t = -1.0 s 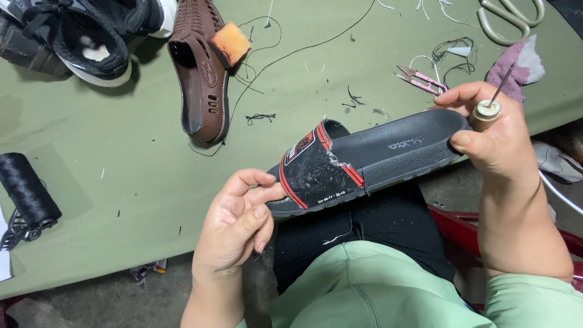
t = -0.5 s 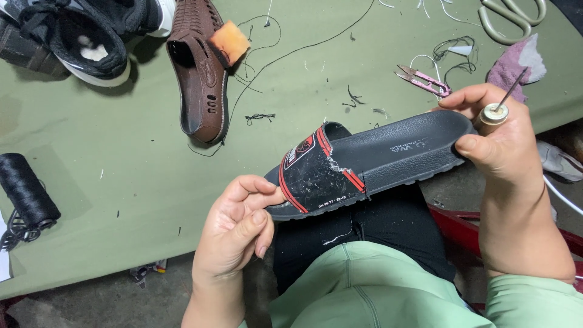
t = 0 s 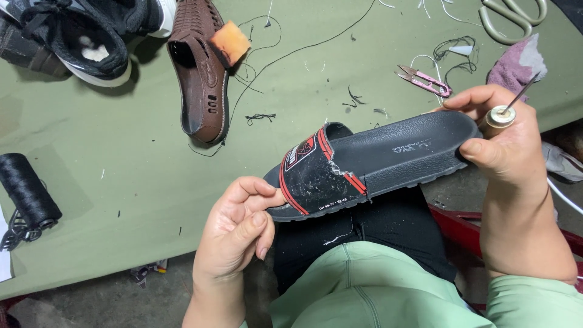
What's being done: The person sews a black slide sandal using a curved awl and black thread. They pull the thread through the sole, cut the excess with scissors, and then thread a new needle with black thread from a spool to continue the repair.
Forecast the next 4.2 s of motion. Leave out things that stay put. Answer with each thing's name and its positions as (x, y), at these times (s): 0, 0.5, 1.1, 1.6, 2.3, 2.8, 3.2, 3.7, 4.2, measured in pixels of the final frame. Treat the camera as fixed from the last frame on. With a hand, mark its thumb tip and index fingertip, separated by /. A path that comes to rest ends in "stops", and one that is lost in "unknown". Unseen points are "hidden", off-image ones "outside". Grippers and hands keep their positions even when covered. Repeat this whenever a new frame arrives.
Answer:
black slide sandal with red-trimmed strap: (369, 166) (369, 166) (364, 152) (365, 158) (369, 176) (339, 155) (306, 136) stops
awl with wooden handle: (500, 116) (501, 116) (484, 120) (507, 166) (524, 214) (469, 192) (387, 189) (363, 161) (356, 176)
left hand: (262, 214)/(268, 196) (262, 215)/(268, 196) (288, 199)/(284, 164) (298, 219)/(280, 189) (297, 219)/(277, 204) (280, 194)/(262, 171) (271, 116)/(262, 91) (307, 175)/(283, 160) (318, 172)/(289, 147)
right hand: (462, 147)/(453, 102) (464, 149)/(454, 104) (439, 158)/(443, 100) (451, 212)/(485, 113) (450, 242)/(518, 165) (418, 220)/(455, 144) (372, 199)/(368, 167) (359, 173)/(361, 155) (349, 187)/(350, 170)

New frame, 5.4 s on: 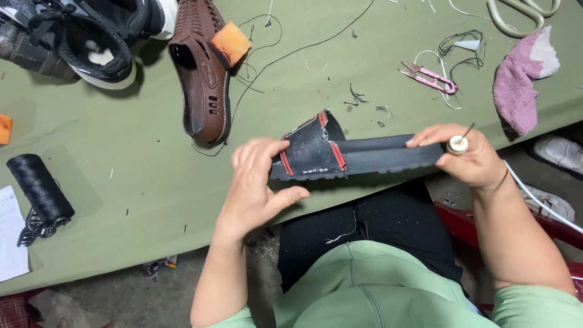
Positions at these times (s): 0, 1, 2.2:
black slide sandal with red-trimmed strap: (355, 155) (344, 128) (337, 112)
awl with wooden handle: (458, 144) (447, 115) (354, 167)
left hand: (309, 193)/(288, 148) (307, 167)/(310, 151) (323, 134)/(312, 117)
right hand: (435, 161)/(422, 146) (424, 114)/(424, 100) (355, 177)/(347, 162)

